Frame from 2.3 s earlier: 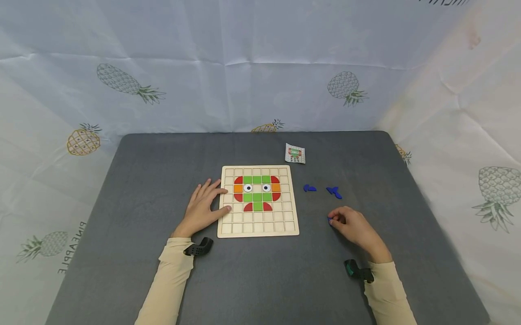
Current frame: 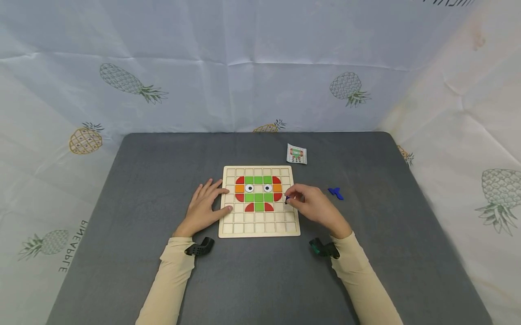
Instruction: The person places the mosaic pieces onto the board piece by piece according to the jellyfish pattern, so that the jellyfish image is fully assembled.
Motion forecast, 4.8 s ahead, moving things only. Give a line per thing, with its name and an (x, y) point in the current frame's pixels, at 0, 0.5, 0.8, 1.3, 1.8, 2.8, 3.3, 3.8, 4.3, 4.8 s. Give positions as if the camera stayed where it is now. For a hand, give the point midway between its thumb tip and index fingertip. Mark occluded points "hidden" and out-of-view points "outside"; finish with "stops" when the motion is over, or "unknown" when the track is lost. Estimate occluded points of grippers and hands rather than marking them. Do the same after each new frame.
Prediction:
blue semicircle mosaic piece: (287, 200) (274, 206) (269, 209) (269, 218) stops
right hand: (287, 201) (274, 207) (270, 211) (268, 217) (268, 217) (276, 207) (302, 193) (317, 188) (316, 194) (313, 196)

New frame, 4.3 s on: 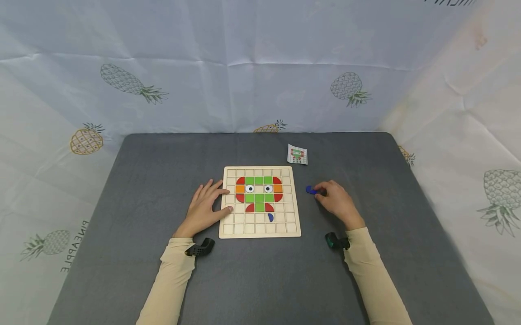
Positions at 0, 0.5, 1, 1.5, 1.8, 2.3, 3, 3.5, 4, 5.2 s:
blue semicircle mosaic piece: (313, 191) (311, 194) (308, 193) (296, 198) (292, 200) (281, 209) (272, 226) stops
right hand: (317, 194) (313, 197) (309, 195) (294, 201) (290, 204) (280, 211) (271, 227) (270, 229) (272, 230) (305, 187)

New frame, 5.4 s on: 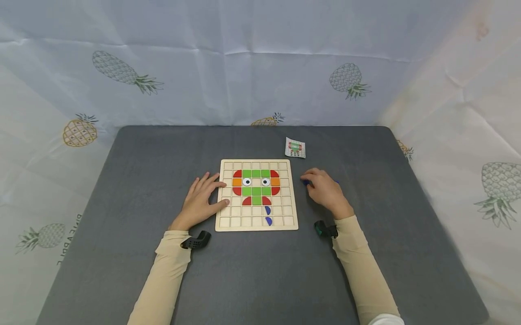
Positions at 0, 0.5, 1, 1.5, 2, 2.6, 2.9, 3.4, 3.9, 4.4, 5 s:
blue semicircle mosaic piece: (307, 182) (306, 185) (292, 185) (275, 185) (259, 194) (257, 208) stops
right hand: (305, 181) (308, 187) (294, 187) (273, 184) (257, 195) (255, 208) (254, 211) (257, 210) (293, 182) (335, 178) (335, 188)

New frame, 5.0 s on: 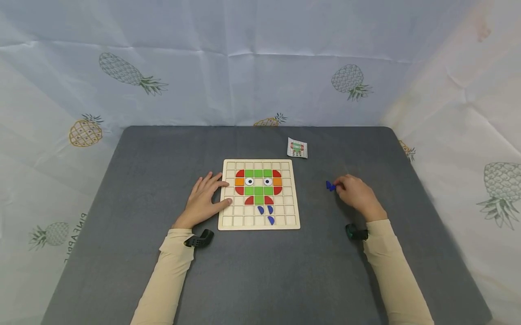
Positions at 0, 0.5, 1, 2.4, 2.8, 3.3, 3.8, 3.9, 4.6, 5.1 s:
blue semicircle mosaic piece: (333, 187) (322, 181) (292, 186) (261, 221) stops
blue semicircle mosaic piece: (340, 191) (340, 191) (340, 191) (340, 191) (340, 191) (340, 191) (340, 191) (340, 191) (328, 188) (294, 185)
right hand: (337, 188) (326, 185) (290, 188) (257, 221) (259, 217) (298, 192) (339, 189) (340, 191) (330, 187) (294, 183)

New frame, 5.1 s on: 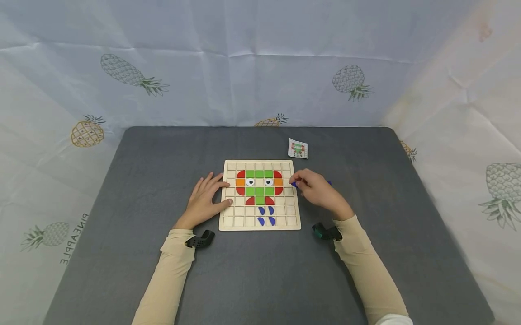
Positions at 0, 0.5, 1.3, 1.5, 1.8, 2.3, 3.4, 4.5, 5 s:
blue semicircle mosaic piece: (295, 185) (269, 190) (250, 208) stops
blue semicircle mosaic piece: (330, 182) (330, 182) (330, 182) (330, 182) (330, 182) (330, 182) hidden (308, 182) (275, 186)
right hand: (295, 184) (265, 191) (246, 209) (246, 209) (246, 210) (247, 208) (326, 177) (311, 180) (276, 187)

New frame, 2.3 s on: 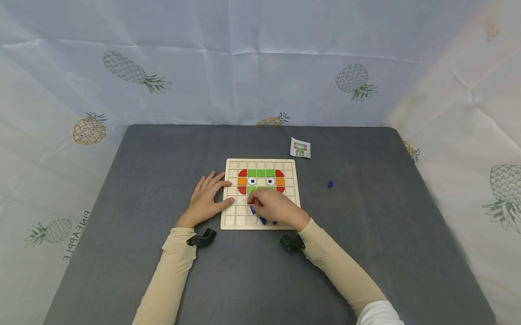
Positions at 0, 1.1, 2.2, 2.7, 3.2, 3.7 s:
blue semicircle mosaic piece: (331, 184) hidden (310, 182) (278, 186) (258, 200) (254, 214)
right hand: (249, 207) (328, 177) (313, 180) (278, 186) (257, 201) (251, 213)

